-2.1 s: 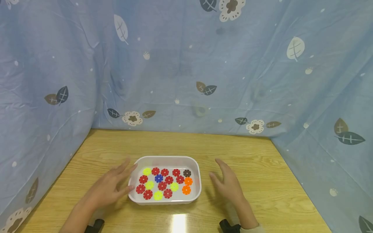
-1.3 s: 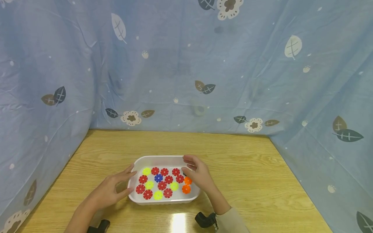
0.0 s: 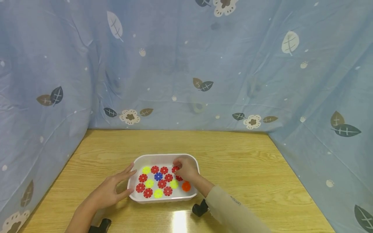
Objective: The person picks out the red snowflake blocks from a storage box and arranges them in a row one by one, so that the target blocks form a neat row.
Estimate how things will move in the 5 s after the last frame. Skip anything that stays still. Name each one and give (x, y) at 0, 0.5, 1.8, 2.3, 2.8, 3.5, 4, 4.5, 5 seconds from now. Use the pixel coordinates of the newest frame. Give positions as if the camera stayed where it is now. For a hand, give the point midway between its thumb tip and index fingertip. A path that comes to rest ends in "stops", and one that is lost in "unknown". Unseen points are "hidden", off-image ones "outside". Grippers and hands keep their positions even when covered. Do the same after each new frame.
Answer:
red snowflake block: (175, 170) (174, 170) (173, 169) (174, 162) (193, 148) (204, 148) stops
right hand: (174, 170) (176, 170) (173, 170) (175, 162) (195, 149) (206, 148) stops

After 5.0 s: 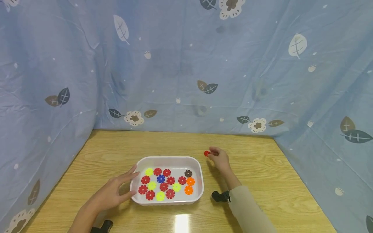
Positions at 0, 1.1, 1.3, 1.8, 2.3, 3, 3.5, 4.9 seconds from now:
red snowflake block: (182, 180) (182, 180) (182, 180) (182, 180) (182, 181) (181, 180) (181, 179) (188, 160)
right hand: (210, 152) (183, 162) (179, 165) (178, 171) (180, 177) (182, 183) (181, 184) (188, 161)

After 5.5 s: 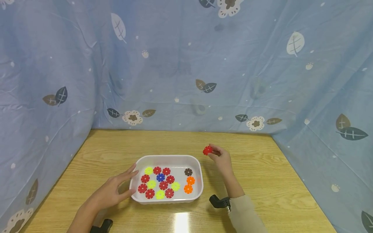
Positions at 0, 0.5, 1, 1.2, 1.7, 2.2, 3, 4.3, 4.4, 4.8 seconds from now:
right hand: (210, 150) (216, 152) (217, 152) (216, 152) (215, 152) (216, 152) (204, 152) (170, 175) (170, 176) (169, 179)

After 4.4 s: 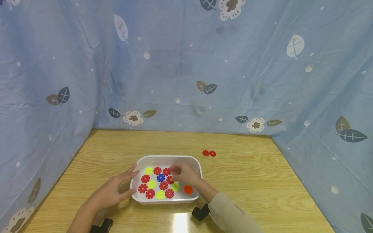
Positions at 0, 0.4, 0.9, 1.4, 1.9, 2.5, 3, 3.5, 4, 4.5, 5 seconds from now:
red snowflake block: (170, 180) (170, 180) (170, 179) (170, 178) (170, 177) (167, 175) (170, 170) (183, 157) (201, 150) (217, 151) (220, 153)
right hand: (171, 176) (170, 179) (169, 181) (169, 181) (169, 181) (168, 178) (171, 170) (184, 157) (203, 151) (220, 152) (223, 153)

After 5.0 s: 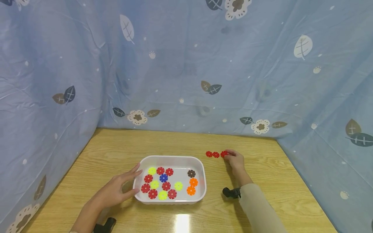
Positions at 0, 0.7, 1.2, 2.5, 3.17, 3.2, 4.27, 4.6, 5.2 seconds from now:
right hand: (227, 154) (225, 155) (225, 156) (195, 162) (171, 189) (171, 190) (172, 198) stops

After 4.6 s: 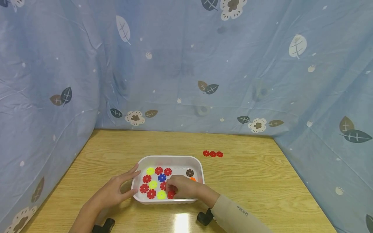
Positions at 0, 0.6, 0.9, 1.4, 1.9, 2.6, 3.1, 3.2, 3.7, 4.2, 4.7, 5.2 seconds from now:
red snowflake block: (171, 195) (171, 195) (170, 192) (175, 181) (186, 168) (207, 154) (220, 153) (222, 153) (227, 155) stops
right hand: (171, 198) (171, 198) (171, 194) (176, 181) (188, 168) (210, 155) (223, 154) (226, 154) (231, 155) stops

